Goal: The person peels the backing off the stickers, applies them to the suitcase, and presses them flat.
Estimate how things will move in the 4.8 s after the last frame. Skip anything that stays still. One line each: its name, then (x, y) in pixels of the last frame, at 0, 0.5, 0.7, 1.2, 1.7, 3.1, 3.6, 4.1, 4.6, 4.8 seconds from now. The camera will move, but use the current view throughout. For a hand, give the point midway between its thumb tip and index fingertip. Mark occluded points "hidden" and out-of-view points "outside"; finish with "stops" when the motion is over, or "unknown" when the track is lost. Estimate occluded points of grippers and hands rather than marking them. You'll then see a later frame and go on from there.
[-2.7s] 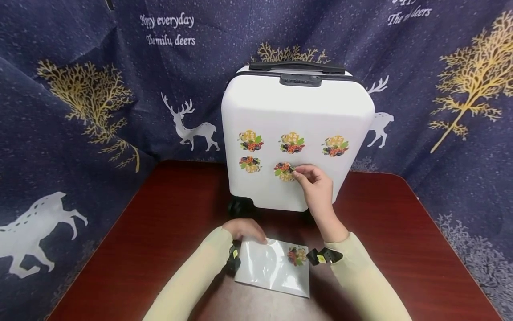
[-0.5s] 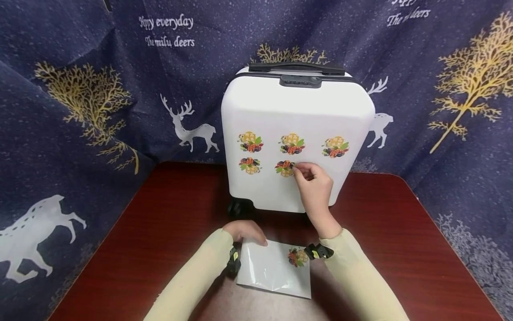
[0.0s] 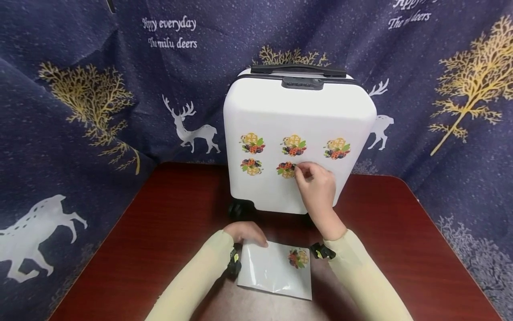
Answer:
left hand: (265, 247) (265, 248) (265, 248) (266, 248) (266, 248) (266, 249) (266, 248) (268, 248) (284, 249) (287, 246)
right hand: (297, 167) (299, 167) (299, 166) (300, 170) (302, 177) (297, 237) (292, 249) stops

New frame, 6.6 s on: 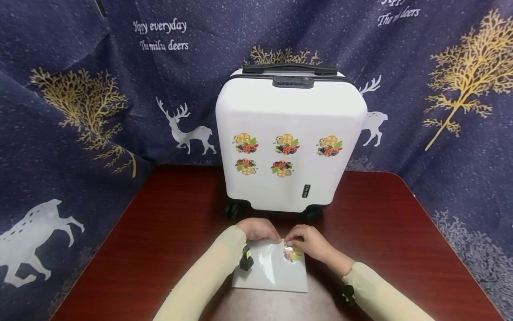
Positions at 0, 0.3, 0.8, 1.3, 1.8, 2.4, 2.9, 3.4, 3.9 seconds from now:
right hand: (286, 244) (287, 244) (287, 246) (289, 246) (290, 246) (292, 248) (294, 248) (296, 247) (300, 245)

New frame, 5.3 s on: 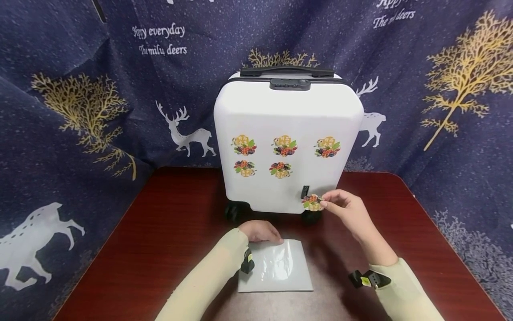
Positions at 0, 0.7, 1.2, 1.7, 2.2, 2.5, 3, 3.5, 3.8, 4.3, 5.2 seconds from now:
fruit sticker: (313, 203) (317, 182) (319, 176) stops
right hand: (322, 202) (327, 180) (331, 174) (330, 172) (330, 171) (329, 171) (329, 171) (330, 170) (331, 171) (330, 179) (314, 220)

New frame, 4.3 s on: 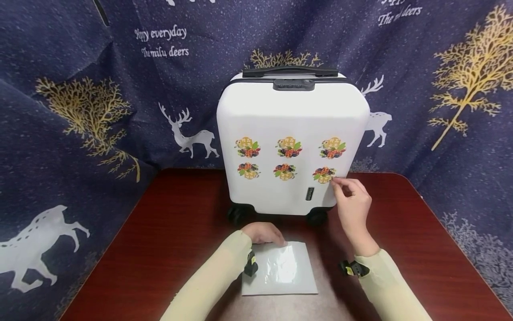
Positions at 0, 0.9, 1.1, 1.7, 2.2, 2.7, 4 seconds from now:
glossy white backing sheet: (279, 268) (278, 268) (277, 268) (275, 272) (281, 273) (278, 259) (276, 242)
left hand: (284, 248) (284, 248) (284, 248) (284, 251) (274, 255) (250, 246) (243, 246)
right hand: (334, 180) (319, 222) (310, 239) (304, 256) (310, 255) (311, 247) (308, 246)

